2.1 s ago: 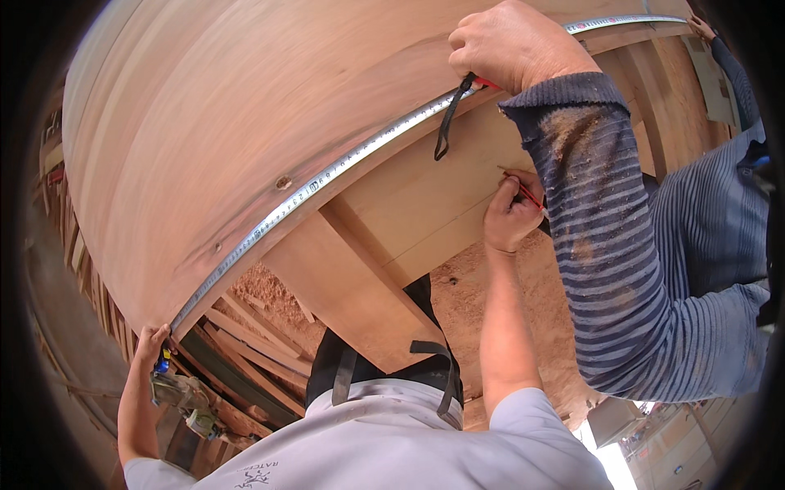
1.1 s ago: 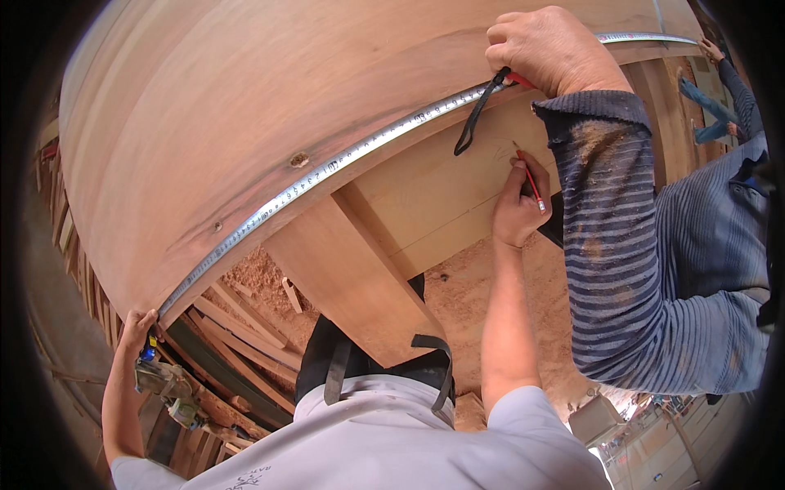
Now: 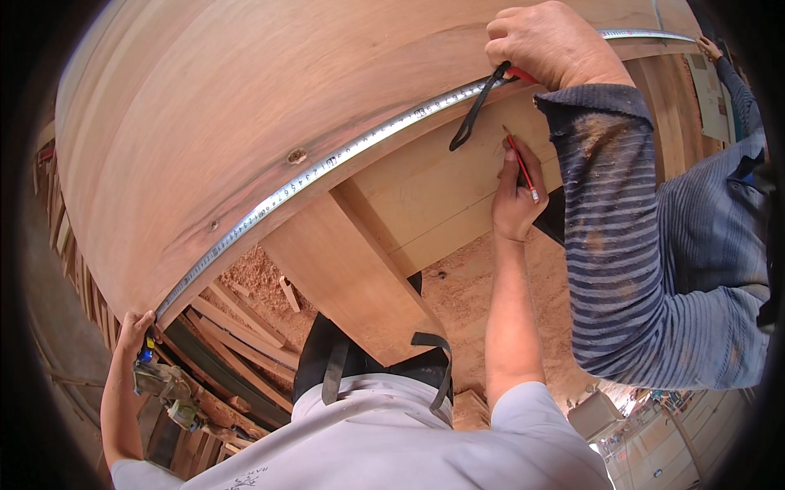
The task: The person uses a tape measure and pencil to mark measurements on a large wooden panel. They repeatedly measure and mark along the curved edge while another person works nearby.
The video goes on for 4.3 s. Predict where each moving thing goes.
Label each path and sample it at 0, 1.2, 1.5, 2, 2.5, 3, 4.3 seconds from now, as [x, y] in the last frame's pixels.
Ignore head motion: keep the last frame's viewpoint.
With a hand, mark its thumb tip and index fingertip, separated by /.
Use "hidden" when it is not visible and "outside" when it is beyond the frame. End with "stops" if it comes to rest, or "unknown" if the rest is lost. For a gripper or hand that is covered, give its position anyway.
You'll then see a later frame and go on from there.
red pencil: [522, 167] [521, 163] [534, 182] [523, 192] [538, 196] [526, 203] [540, 156]
right hand: [512, 153]/[515, 138] [517, 155]/[517, 140] [525, 174]/[517, 161] [516, 183]/[507, 174] [528, 186]/[517, 180] [522, 191]/[511, 188] [537, 147]/[526, 140]

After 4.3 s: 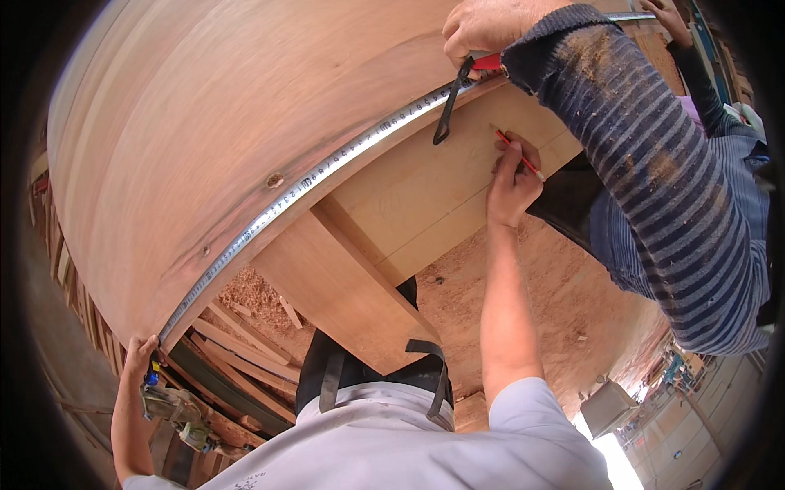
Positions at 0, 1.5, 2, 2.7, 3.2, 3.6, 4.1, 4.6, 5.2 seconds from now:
red pencil: [519, 154] [506, 208] [507, 206] [510, 206] [522, 199] [531, 157] [522, 154] [526, 156] [534, 164]
right hand: [515, 145]/[503, 140] [493, 193]/[489, 188] [495, 191]/[489, 186] [498, 191]/[492, 185] [509, 181]/[502, 177] [518, 143]/[513, 139] [514, 145]/[507, 136] [517, 144]/[509, 140] [523, 150]/[512, 149]

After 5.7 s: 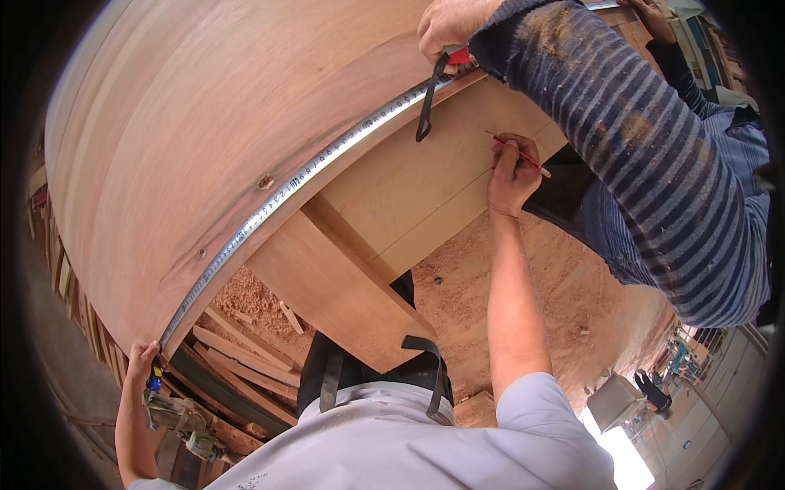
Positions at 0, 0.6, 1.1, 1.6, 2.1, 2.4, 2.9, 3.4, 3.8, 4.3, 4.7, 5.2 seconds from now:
red pencil: [520, 154] [519, 153] [519, 152] [519, 154] [520, 154] [519, 155] [517, 154] [513, 176] [503, 197] [505, 194] [506, 198] [512, 191]
right hand: [510, 142]/[498, 142] [509, 140]/[500, 136] [508, 139]/[498, 137] [509, 138]/[499, 135] [508, 139]/[499, 136] [508, 140]/[498, 138] [508, 137]/[498, 135] [505, 158]/[492, 160] [490, 180]/[486, 174] [490, 180]/[485, 175] [487, 183]/[484, 180] [496, 173]/[491, 169]

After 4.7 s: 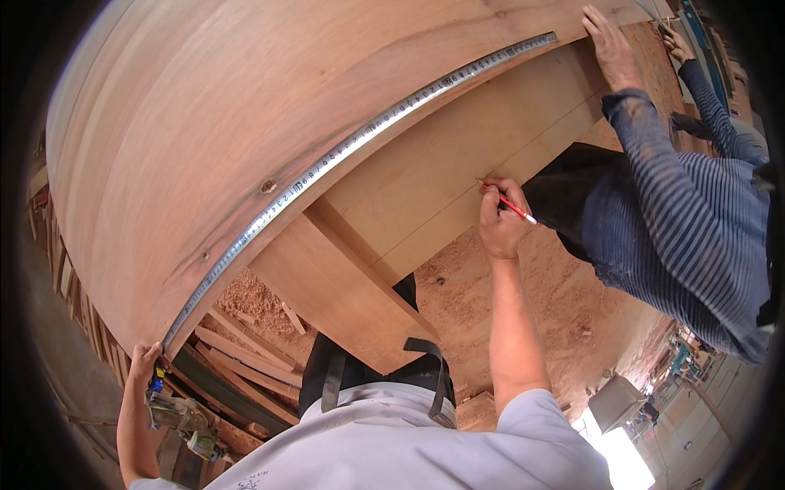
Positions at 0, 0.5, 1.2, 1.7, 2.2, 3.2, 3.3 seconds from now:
red pencil: [508, 201] [515, 194] [513, 154] [528, 158] [528, 157] [486, 343] [480, 340]
blue and yellow tape measure: [157, 381] [157, 381] [157, 380] [158, 378] [159, 375] [165, 353] [162, 358]
left hand: [159, 341]/[161, 361] [159, 342]/[161, 360] [158, 340]/[161, 360] [159, 340]/[163, 359] [160, 336]/[166, 356] [168, 321]/[172, 337] [167, 323]/[171, 339]
right hand: [490, 186]/[487, 183] [499, 176]/[493, 171] [497, 138]/[496, 132] [512, 140]/[507, 136] [511, 137]/[505, 135] [481, 329]/[476, 325] [472, 334]/[469, 333]

